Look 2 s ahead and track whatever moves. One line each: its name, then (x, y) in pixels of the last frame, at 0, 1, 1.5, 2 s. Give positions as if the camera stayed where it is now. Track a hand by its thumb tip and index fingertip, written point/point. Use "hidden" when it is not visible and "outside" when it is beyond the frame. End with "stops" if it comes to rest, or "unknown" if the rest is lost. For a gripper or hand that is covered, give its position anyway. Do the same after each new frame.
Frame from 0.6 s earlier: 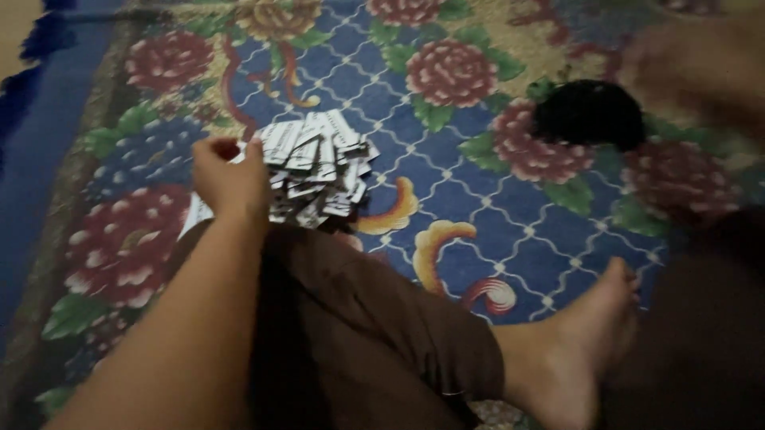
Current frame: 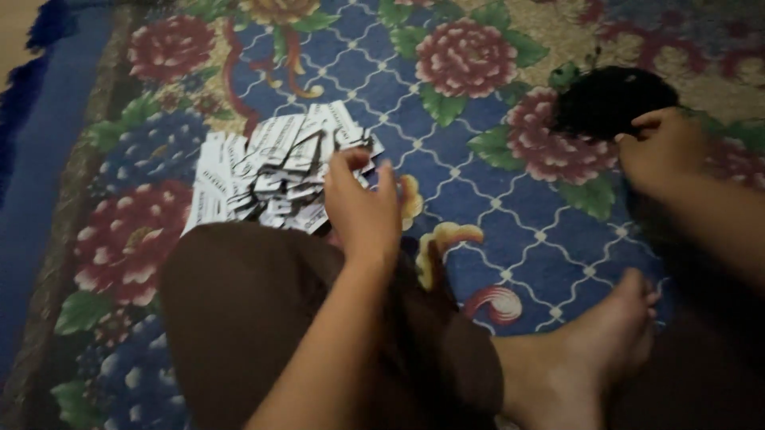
left hand: (385, 170)/(365, 162) (516, 213)/(526, 148) (548, 225)/(545, 198) (511, 214)/(512, 235)
right hand: (627, 141)/(642, 132) (583, 146)/(584, 147) (611, 185)/(601, 184) (661, 189)/(650, 194)

